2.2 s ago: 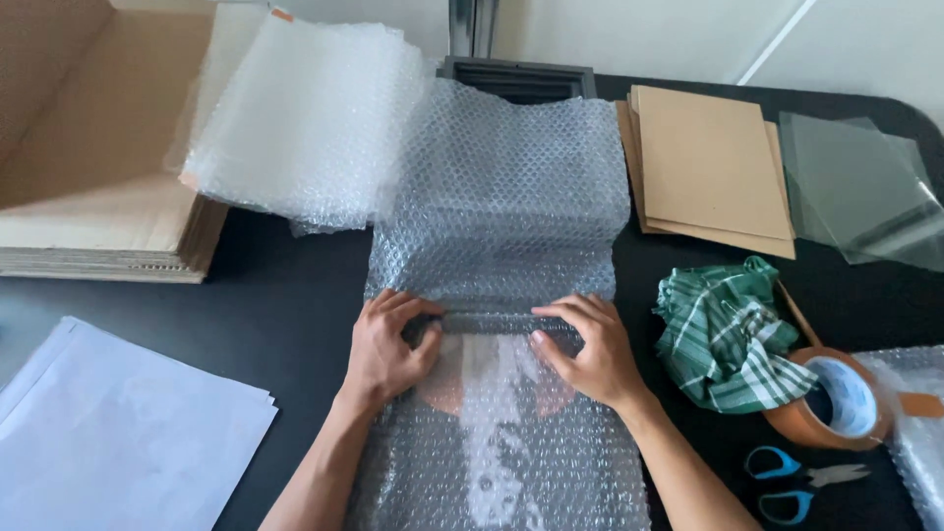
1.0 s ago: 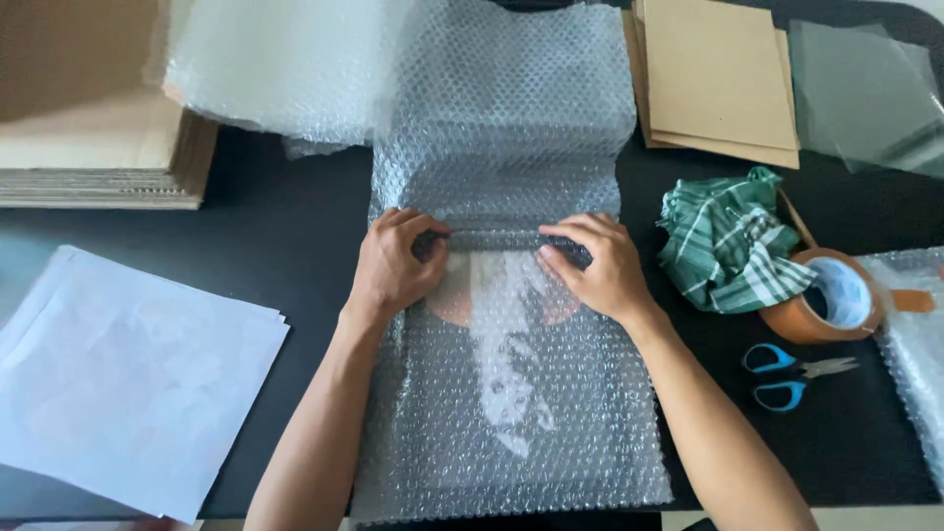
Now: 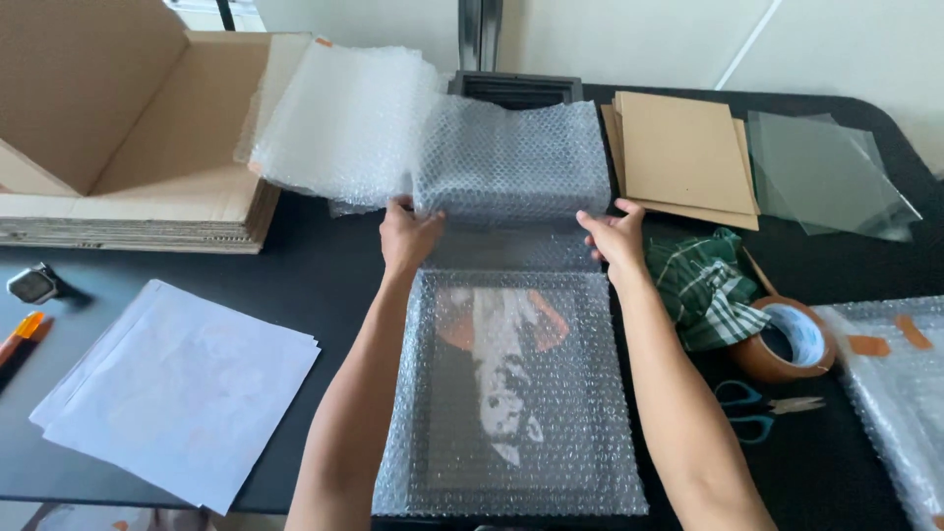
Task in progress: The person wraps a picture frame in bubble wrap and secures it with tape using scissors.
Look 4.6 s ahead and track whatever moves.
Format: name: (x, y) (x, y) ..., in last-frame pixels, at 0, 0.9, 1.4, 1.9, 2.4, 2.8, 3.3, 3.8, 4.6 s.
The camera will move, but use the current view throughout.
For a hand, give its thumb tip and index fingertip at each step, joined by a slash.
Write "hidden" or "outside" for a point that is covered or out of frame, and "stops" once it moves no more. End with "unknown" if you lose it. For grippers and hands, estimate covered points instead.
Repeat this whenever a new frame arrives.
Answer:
bubble wrap sheet: (510, 288) (513, 359) (507, 418) (505, 418) (510, 401) (526, 386) (533, 201) (525, 191) (522, 168)
picture frame with portrait print: (509, 383) (509, 383) (509, 383) (506, 395) (514, 390) (526, 372) (527, 218) (523, 205) (522, 179)
left hand: (440, 214)/(406, 205) (414, 413)/(416, 386) (384, 523)/(398, 502) (400, 522)/(404, 507) (413, 494)/(418, 492) (409, 439)/(413, 431) (380, 180)/(416, 177) (382, 123)/(398, 131) (411, 108)/(379, 80)
right hand: (581, 210)/(620, 202) (611, 413)/(632, 402) (652, 500)/(626, 467) outside/(608, 507) (614, 517)/(616, 494) (667, 461)/(678, 425) (707, 198)/(722, 202) (701, 146)/(699, 134) (650, 114)/(700, 82)

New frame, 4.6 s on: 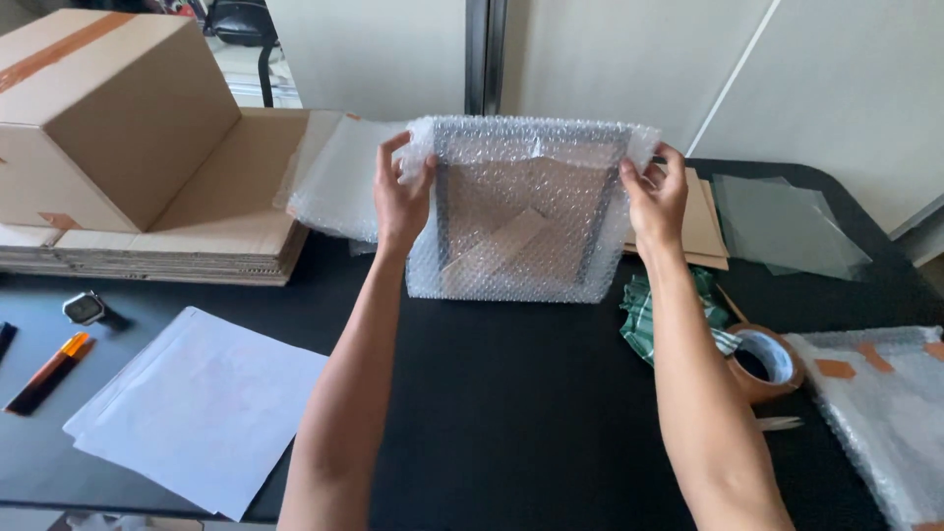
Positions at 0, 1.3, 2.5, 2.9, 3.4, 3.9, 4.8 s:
bubble wrap sheet: (519, 209) (514, 414) (516, 399) (515, 377) stops
picture frame with portrait print: (519, 218) (514, 416) (532, 402) (523, 380) stops
orange tape roll: (763, 363) (763, 363) (763, 363) (771, 369) (753, 330) (593, 249) (568, 239)
left hand: (431, 158)/(406, 137) (472, 340)/(482, 310) (546, 351)/(545, 330) (676, 391)/(679, 378) (691, 334)/(686, 309) (579, 282)/(569, 224) (569, 262)/(547, 195)
right hand: (620, 166)/(657, 142) (557, 333)/(555, 298) (600, 355)/(597, 344) (755, 396)/(777, 366) (757, 357)/(750, 348) (613, 281)/(612, 274) (567, 286)/(562, 253)

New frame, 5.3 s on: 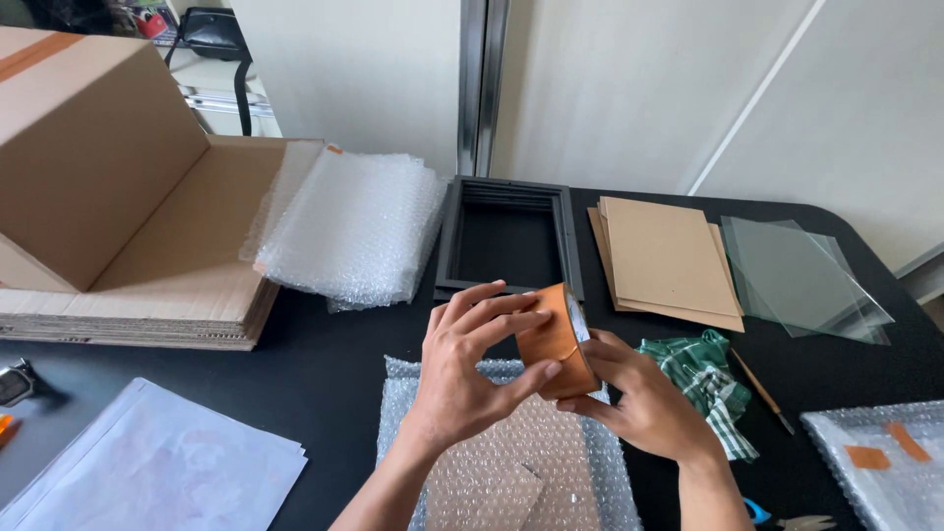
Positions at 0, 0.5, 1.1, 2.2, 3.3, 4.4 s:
orange tape roll: (558, 342) (569, 338) (568, 353) (572, 369) (575, 387) (566, 436)
left hand: (561, 367)/(549, 313) (562, 352)/(553, 347) (544, 333)/(539, 337) (548, 332)/(538, 337) (555, 344)/(547, 350) (486, 403)/(492, 423)
right hand: (560, 403)/(552, 385) (568, 402)/(557, 365) (561, 402)/(576, 392) (565, 410)/(585, 412) (579, 429)/(601, 427) (614, 464)/(578, 442)

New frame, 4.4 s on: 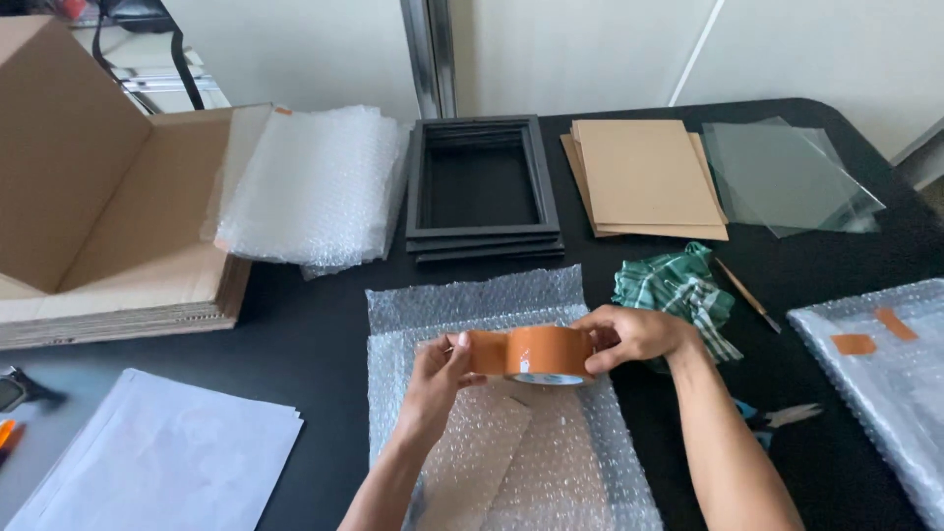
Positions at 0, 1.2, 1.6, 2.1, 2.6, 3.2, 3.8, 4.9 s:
blue-handled scissors: (763, 422) (730, 446) (752, 452) (514, 460) (500, 451) (506, 414) (507, 415) (510, 432)
left hand: (464, 335)/(474, 353) (466, 348)/(475, 357) (463, 346)/(471, 359) (462, 348)/(461, 368) (467, 348)/(464, 370) (473, 353)/(471, 372) (474, 353)/(472, 371) (459, 344)/(464, 358)
right hand: (593, 374)/(559, 360) (728, 481)/(735, 478) (749, 504)/(762, 492) (548, 479)/outside (510, 470)/(502, 508) (498, 435)/(497, 478) (497, 436)/(508, 475) (526, 443)/(499, 496)

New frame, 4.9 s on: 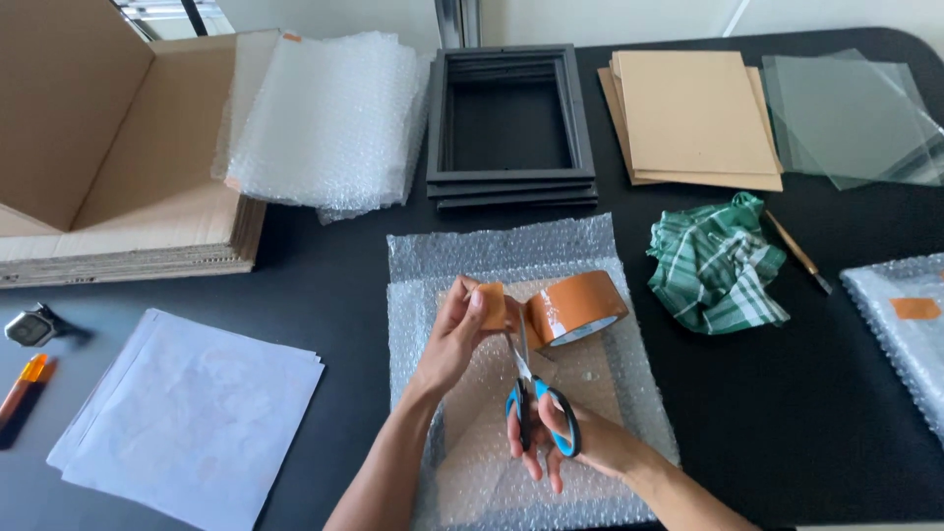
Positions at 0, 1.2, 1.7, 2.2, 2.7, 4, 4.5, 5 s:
orange tape roll: (575, 308) (566, 302) stops
blue-handled scissors: (531, 386) (692, 358) stops
small piece of orange tape: (491, 305) (483, 310) (486, 312) (493, 316) (494, 317) (493, 319) (510, 353) (514, 351)
left hand: (479, 294)/(484, 308) (471, 299)/(476, 311) (479, 301)/(484, 313) (485, 305)/(490, 315) (486, 308)/(491, 319) (486, 309)/(489, 320) (506, 346)/(508, 356) (514, 343)/(510, 352)
right hand: (547, 398)/(516, 447) (526, 370)/(533, 336) (535, 340)/(542, 329) (541, 343)/(555, 346) (541, 348)/(548, 343) stops

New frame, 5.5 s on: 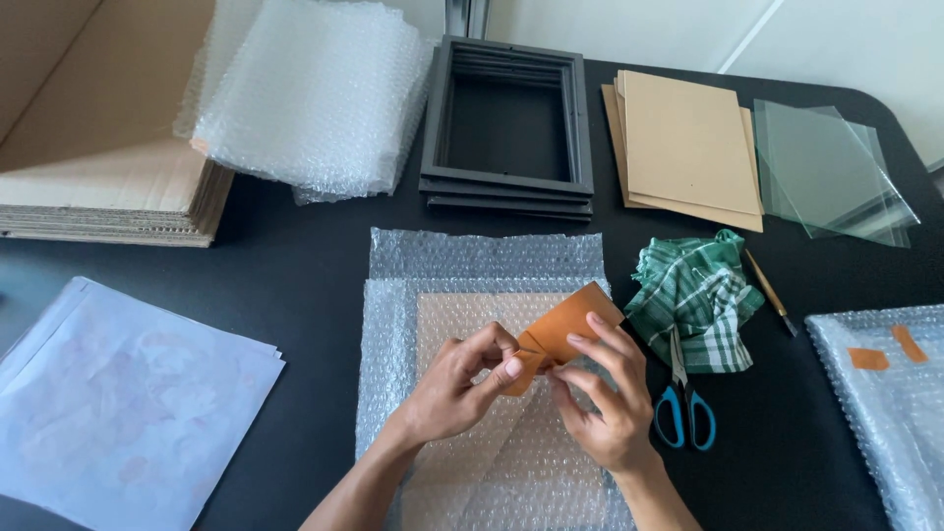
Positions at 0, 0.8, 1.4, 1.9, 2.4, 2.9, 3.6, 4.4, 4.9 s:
orange tape roll: (574, 322) (574, 323) (573, 321) (570, 320) (561, 328) (555, 332) stops
small piece of orange tape: (521, 373) (521, 375) (520, 374) (521, 372) (512, 364) (491, 355) (514, 382) stops
left hand: (520, 362)/(509, 372) (522, 363)/(511, 373) (522, 363)/(510, 373) (520, 363)/(513, 369) (508, 351)/(506, 359) (482, 347)/(483, 350) (506, 376)/(508, 360) (510, 388)/(517, 369) (507, 387)/(514, 371)
right hand: (548, 369)/(556, 371) (549, 373)/(555, 367) (548, 378)/(555, 370) (550, 363)/(554, 364) (539, 363)/(547, 369) (526, 379)/(536, 382) (536, 386)/(540, 386) (533, 397)/(540, 390) (553, 385)/(562, 381)

